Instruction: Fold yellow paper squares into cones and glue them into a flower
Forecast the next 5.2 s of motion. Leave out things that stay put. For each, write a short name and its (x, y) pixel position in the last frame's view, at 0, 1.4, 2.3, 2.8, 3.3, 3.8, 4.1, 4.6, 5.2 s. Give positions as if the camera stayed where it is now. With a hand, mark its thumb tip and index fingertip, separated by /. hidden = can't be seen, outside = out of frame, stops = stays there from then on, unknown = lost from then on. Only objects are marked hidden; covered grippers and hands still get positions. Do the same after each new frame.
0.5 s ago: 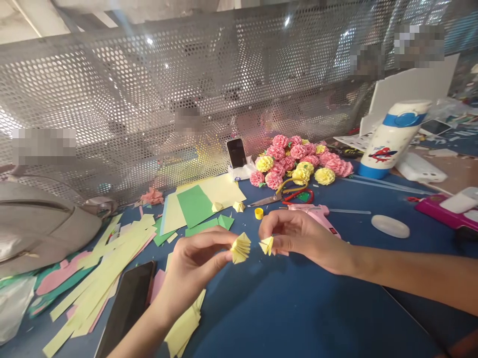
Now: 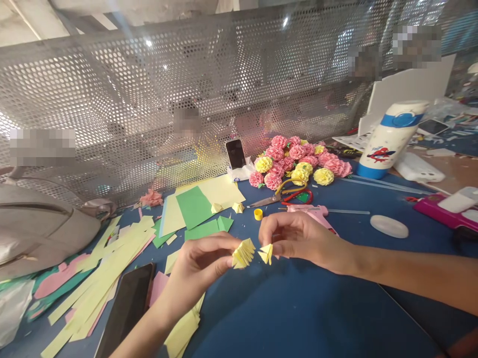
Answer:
stack of folded yellow paper cones: (243, 255) (225, 227) (232, 242) (230, 245) (230, 243) (232, 246) (231, 245) (231, 241) (235, 242)
single folded yellow paper cone: (266, 254) (253, 287) (260, 270) stops
yellow and white glue stick: (289, 227) (289, 227) (265, 232) (237, 242) (234, 246) (237, 250) (235, 252) (256, 252) (269, 223)
left hand: (239, 257)/(248, 252) (225, 233)/(226, 234) (233, 246)/(233, 248) (236, 248)/(237, 250) (236, 250)/(238, 252) (236, 248)/(238, 251) (237, 251)/(238, 253) (233, 245)/(233, 246) (234, 247)/(236, 240)
right hand: (266, 255)/(269, 251) (259, 285)/(251, 278) (265, 237)/(255, 222) (240, 244)/(246, 237) (233, 250)/(241, 242) (239, 252)/(242, 245) (234, 255)/(241, 247) (257, 253)/(266, 244) (283, 225)/(272, 227)

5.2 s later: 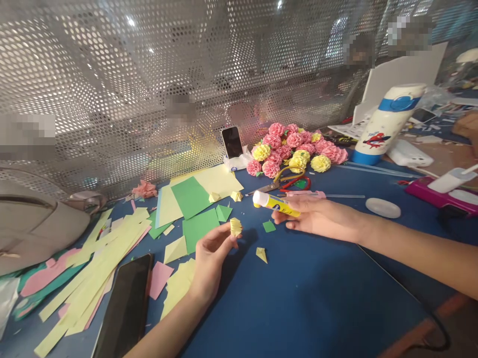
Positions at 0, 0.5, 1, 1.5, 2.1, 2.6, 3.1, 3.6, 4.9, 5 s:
stack of folded yellow paper cones: (236, 228) (239, 230) (243, 236) (250, 245) (237, 242) (229, 241) stops
single folded yellow paper cone: (261, 255) (261, 255) (261, 255) (261, 255) (261, 255) (258, 259) (256, 267) (259, 269) (259, 265) (257, 261)
left hand: (236, 233)/(237, 226) (239, 239)/(238, 229) (244, 243)/(242, 234) (254, 253)/(252, 243) (252, 250)/(248, 246) (242, 241)/(239, 239) (240, 240)/(237, 238) (240, 241)/(237, 240) (237, 241)/(237, 239) (236, 243)/(237, 239)
right hand: (286, 208)/(273, 211) (272, 221)/(267, 214) (277, 214)/(268, 184) (253, 248)/(248, 244) (264, 235)/(265, 236) (260, 265)/(263, 254) (262, 268)/(263, 265) (260, 273)/(264, 267) (260, 263)/(262, 255) (259, 259)/(259, 252)

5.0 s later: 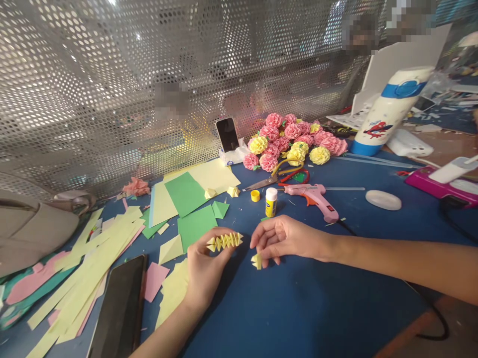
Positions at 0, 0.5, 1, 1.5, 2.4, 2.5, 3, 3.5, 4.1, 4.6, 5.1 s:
stack of folded yellow paper cones: (225, 242) (234, 250) (235, 253) (237, 255) (245, 248) (245, 247) (248, 250) (248, 250) (254, 264) (258, 268) (261, 263)
single folded yellow paper cone: (256, 261) (253, 248) (253, 248) (252, 250) (252, 248) (251, 247) hidden hidden hidden hidden hidden
left hand: (233, 242)/(235, 237) (235, 249)/(244, 246) (237, 250)/(246, 248) (241, 250)/(249, 249) (250, 249)/(256, 258) (254, 249)/(260, 261) (268, 257)/(289, 280) (268, 258)/(276, 283) (248, 265)/(259, 275) (258, 266)/(273, 273) (255, 261)/(257, 276)
right hand: (259, 259)/(258, 250) (257, 248)/(261, 247) (255, 248)/(259, 247) (255, 255)/(262, 249) (252, 249)/(262, 247) (252, 248)/(262, 247) (254, 251)/(266, 250) (251, 251)/(266, 252) (262, 258)/(257, 255) (263, 267)/(263, 261) (264, 268)/(263, 259)

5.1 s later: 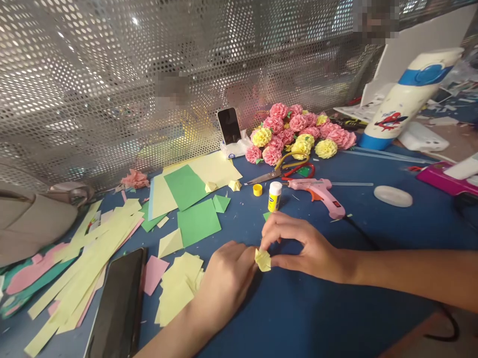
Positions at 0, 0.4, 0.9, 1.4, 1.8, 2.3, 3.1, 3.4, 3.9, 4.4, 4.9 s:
stack of folded yellow paper cones: (263, 260) (266, 264) (261, 251) (258, 249) (256, 249) (260, 252) (255, 248) (258, 249) (239, 225) stops
yellow paper square: hidden hidden hidden hidden hidden hidden hidden hidden hidden (184, 289) (174, 295)
left hand: (257, 257)/(258, 272) (260, 260)/(262, 277) (265, 257)/(276, 279) (270, 255)/(283, 283) (267, 253)/(281, 286) (274, 260)/(282, 298) (268, 252)/(271, 287) (264, 253)/(271, 267) (211, 238)/(220, 224) (184, 310)/(173, 293) (168, 286)/(167, 277)
right hand: (267, 266)/(265, 256) (269, 266)/(280, 264) (266, 255)/(273, 250) (266, 250)/(269, 252) (270, 253)/(268, 257) (267, 257)/(270, 258) (267, 257)/(266, 262) (283, 245)/(269, 247) (297, 260)/(288, 270) (301, 291)/(298, 289) (301, 294)/(299, 292)

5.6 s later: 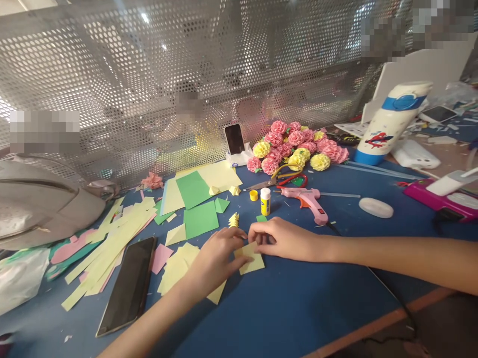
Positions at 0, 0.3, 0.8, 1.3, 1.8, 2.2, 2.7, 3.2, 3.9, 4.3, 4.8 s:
left hand: (252, 259)/(249, 256) (247, 250)/(250, 249) (243, 271)/(255, 263) (241, 274)/(254, 265) (241, 269)/(252, 264) (243, 272)/(250, 269) (245, 274)/(253, 269) (246, 260)/(239, 258) (236, 260)/(246, 261) (233, 273)/(247, 265) (235, 272)/(249, 267)
right hand: (257, 250)/(253, 248) (261, 247)/(261, 249) (265, 263)/(264, 257) (264, 262)/(261, 257) (261, 274)/(246, 255) (281, 289)/(258, 251) (254, 276)/(238, 257) (250, 252)/(257, 253) (259, 251)/(252, 256) (261, 252)/(253, 257) (263, 258)/(252, 257)

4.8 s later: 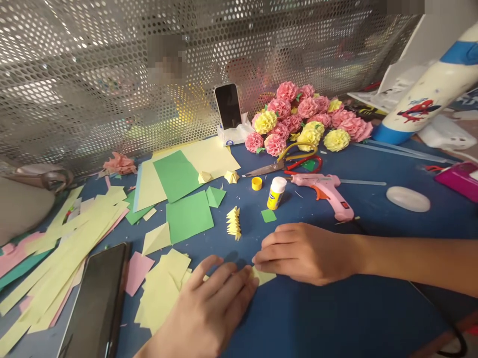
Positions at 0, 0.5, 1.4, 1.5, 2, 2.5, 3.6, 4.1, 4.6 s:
yellow paper square: (261, 275) (258, 275) (260, 276) (263, 280) (268, 283) (260, 278) (262, 283) (260, 284) (262, 287)
left hand: (243, 301)/(258, 284) (239, 297)/(259, 285) (239, 284)/(250, 293) (245, 299)/(253, 301) (254, 307)/(260, 308) (244, 274)/(247, 280) (247, 300)/(262, 289) (247, 295)/(263, 291) (239, 302)/(263, 296)
right hand: (278, 274)/(260, 270) (272, 311)/(244, 272) (269, 266)/(262, 263) (274, 266)/(262, 259) (263, 268)/(253, 261) (271, 271)/(266, 270) (281, 282)/(273, 286) (281, 298)/(258, 275) (271, 316)/(243, 276)

